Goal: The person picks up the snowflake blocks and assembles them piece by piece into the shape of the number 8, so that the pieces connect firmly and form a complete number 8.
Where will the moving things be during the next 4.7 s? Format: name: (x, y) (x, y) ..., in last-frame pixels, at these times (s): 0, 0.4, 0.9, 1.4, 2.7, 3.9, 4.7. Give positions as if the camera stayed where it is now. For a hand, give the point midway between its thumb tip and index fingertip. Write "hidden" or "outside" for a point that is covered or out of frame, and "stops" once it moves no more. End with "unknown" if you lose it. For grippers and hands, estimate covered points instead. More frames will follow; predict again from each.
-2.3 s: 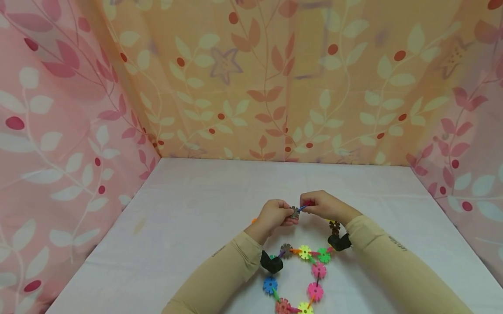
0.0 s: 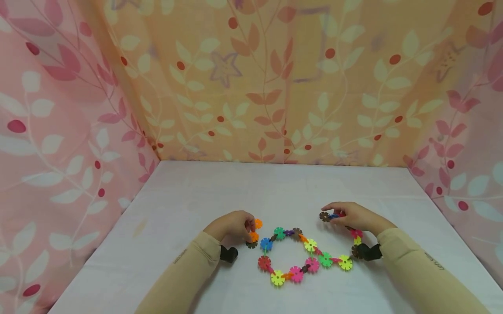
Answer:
multicolored snowflake block chain: (319, 254) (320, 254) (319, 254) (310, 257) (300, 258) (302, 255) (308, 257)
orange snowflake block: (254, 236) (253, 215) (305, 215) (309, 215) (307, 219) (314, 218) (315, 215)
orange snowflake block: (258, 224) (258, 224) (258, 224) (258, 224) hidden (260, 219) (305, 217)
brown snowflake block: (324, 216) (324, 215) (324, 212) (316, 214) (314, 216) (323, 211) (326, 211)
left hand: (251, 239) (256, 226) (301, 219) (305, 220) (272, 221) (256, 221) (302, 218)
right hand: (326, 218) (325, 217) (325, 215) (316, 218) stops

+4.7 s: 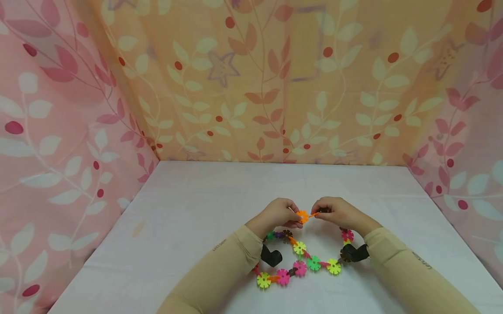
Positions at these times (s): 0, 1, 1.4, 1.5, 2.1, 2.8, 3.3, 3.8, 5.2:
multicolored snowflake block chain: (307, 256) (308, 257) (306, 257) (306, 257) (306, 256) (306, 257) (287, 249) (284, 247) (284, 247)
brown snowflake block: hidden hidden hidden hidden (247, 239) (260, 246) (258, 223) (288, 217) (293, 217)
brown snowflake block: (325, 210) hidden hidden hidden (326, 207) (326, 210) hidden hidden (321, 227)
left hand: (300, 218) (304, 216) (293, 217) (283, 218) (247, 245) (259, 247) (257, 225) (285, 220) (290, 220)
right hand: (313, 218) (312, 217) (310, 218) (311, 218) (318, 216) (319, 218) (315, 221) (305, 222) (302, 220)

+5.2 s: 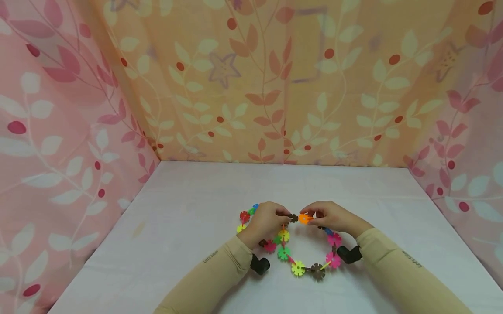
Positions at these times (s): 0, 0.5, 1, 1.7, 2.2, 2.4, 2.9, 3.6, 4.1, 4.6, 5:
multicolored snowflake block chain: (284, 248) (285, 247) (285, 247) (284, 248) (282, 247) (283, 246) (282, 238) stops
orange snowflake block: (305, 219) (305, 219) (306, 217) (305, 216) (303, 217) (303, 219) (302, 226) (303, 245) (299, 245) stops
brown snowflake block: (294, 218) (294, 216) (296, 218) (298, 216) (294, 219) (295, 223) (294, 229) (291, 236) stops
brown snowflake block: (322, 228) (322, 227) (323, 226) (321, 226) (319, 228) (318, 231) (315, 238) (312, 255) stops
left hand: (291, 221) (292, 220) (293, 221) (295, 223) (289, 226) (283, 238) (281, 242) stops
right hand: (303, 221) (303, 221) (304, 219) (303, 219) (302, 221) (301, 220) (299, 229) (292, 241) (289, 241) stops

